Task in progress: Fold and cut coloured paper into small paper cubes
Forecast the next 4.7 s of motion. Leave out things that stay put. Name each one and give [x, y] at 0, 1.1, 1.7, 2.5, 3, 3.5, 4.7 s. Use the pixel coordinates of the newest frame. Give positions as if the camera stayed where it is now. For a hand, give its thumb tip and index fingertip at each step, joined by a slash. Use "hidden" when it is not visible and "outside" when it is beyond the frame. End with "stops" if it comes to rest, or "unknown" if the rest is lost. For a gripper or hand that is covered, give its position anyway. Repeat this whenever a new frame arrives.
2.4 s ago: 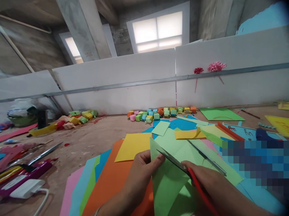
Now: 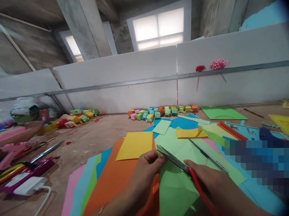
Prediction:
scissors with red and yellow handles: [190, 171] [190, 171] [189, 172] [190, 175] [190, 176] [189, 174] [198, 141]
light green paper triangle: [173, 180] [175, 183] [175, 184] [177, 187] [177, 188] [177, 188] [168, 156]
left hand: [170, 155]/[171, 159] [165, 150]/[164, 157] [165, 149]/[161, 158] [175, 160]/[169, 167] [177, 161]/[174, 166] [175, 161]/[172, 167] [171, 153]/[167, 157]
right hand: [194, 185]/[180, 165] [194, 190]/[190, 186] [192, 196]/[184, 177] [192, 190]/[183, 171] [190, 192]/[184, 177] [191, 188]/[190, 189] [179, 148]/[181, 155]

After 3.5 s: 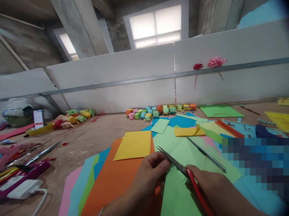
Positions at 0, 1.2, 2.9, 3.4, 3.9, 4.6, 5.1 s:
scissors with red and yellow handles: [187, 172] [196, 138] stops
light green paper triangle: [175, 186] [166, 155] [141, 162] [142, 166] [139, 151] stops
light green paper triangle: hidden hidden [172, 155] [172, 155] [172, 155] [163, 161] [167, 160]
left hand: [173, 160]/[170, 165] [168, 152]/[165, 156] [139, 132]/[140, 132] [139, 138]/[138, 131] [144, 140]/[141, 131] [161, 160]/[164, 150] [167, 152]/[171, 149]
right hand: [189, 185]/[188, 186] [177, 146]/[179, 153] unknown

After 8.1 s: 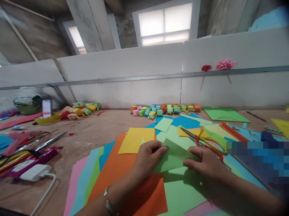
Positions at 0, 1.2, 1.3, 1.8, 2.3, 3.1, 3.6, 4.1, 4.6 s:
light green paper triangle: [173, 157] [177, 153] [177, 152] [171, 147] [176, 148] [184, 138] [188, 135] [176, 134] [169, 153]
left hand: [167, 148]/[164, 155] [165, 147]/[163, 154] [164, 146]/[163, 153] [160, 142]/[159, 148] [180, 159]/[172, 148] [171, 155]/[163, 143] [173, 152]/[168, 144] [164, 141]/[164, 149] [168, 145]/[164, 147]
right hand: [184, 161]/[189, 164] [175, 161]/[180, 174] [178, 155]/[184, 171] [195, 135]/[195, 143] [181, 152]/[185, 167] [189, 142]/[193, 154] [193, 138]/[193, 146] [196, 136]/[197, 140] [188, 152]/[190, 156]

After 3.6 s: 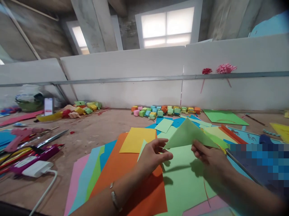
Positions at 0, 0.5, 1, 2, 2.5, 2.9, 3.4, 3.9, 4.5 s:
scissors with red and yellow handles: [201, 140] [201, 140] [201, 140] [199, 142] [200, 146] [196, 148] [188, 151] [186, 153] [185, 154]
light green paper triangle: [188, 136] [176, 134] [169, 152] [169, 154] [168, 153] [167, 152] [166, 158] [167, 160] [167, 161]
left hand: [172, 152]/[168, 144] [165, 141]/[164, 148] [168, 144]/[164, 147] [166, 142]/[162, 146] [165, 141]/[161, 145] [164, 140]/[160, 145] [165, 142]/[160, 145] [163, 146]/[163, 145] [163, 147]/[163, 147]
right hand: [192, 139]/[192, 146] [195, 137]/[196, 140] [187, 152]/[189, 156] [209, 149]/[207, 148] [210, 153]/[204, 143] unknown

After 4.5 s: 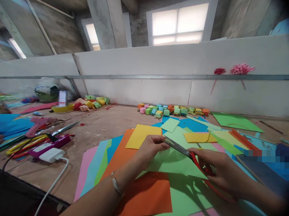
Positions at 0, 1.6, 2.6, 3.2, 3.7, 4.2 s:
scissors with red and yellow handles: [193, 156] [198, 152] [195, 155] [195, 153] [195, 153] [203, 144]
light green paper triangle: [174, 161] [175, 160] [170, 154] [170, 153] [170, 153] [175, 165]
left hand: [171, 147]/[171, 147] [173, 145]/[169, 147] [170, 140]/[167, 141] [171, 140]/[167, 141] [171, 139]/[167, 141] [175, 149]/[171, 148]
right hand: [203, 170]/[185, 152] [197, 166]/[188, 146] [200, 165]/[188, 150] [202, 163]/[188, 150] [203, 162]/[189, 150] [199, 154]/[192, 146]

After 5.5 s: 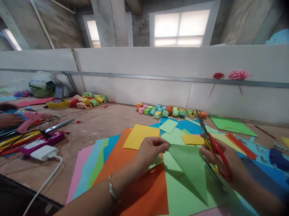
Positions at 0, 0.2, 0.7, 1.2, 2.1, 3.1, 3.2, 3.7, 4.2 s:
scissors with red and yellow handles: [210, 141] [213, 137] [204, 140] [197, 154] [196, 154] [194, 154] [195, 154] [197, 150] [209, 140]
light green paper triangle: [190, 164] [179, 150] [184, 167] [181, 170] [179, 168] [178, 169] [178, 169] [178, 167] [180, 157]
left hand: [170, 145]/[169, 146] [164, 136]/[160, 139] [169, 139]/[163, 141] [171, 141]/[166, 144] [168, 139]/[165, 133] [168, 140]/[165, 135] [168, 140]/[165, 135] [167, 139]/[164, 134] [163, 136]/[161, 135]
right hand: [200, 145]/[199, 137] [203, 143]/[204, 135] [205, 152]/[196, 136] [201, 167]/[193, 151] [198, 166]/[189, 150] [201, 165]/[188, 151] [202, 164]/[189, 151] [197, 161]/[191, 144] [213, 144]/[209, 138]

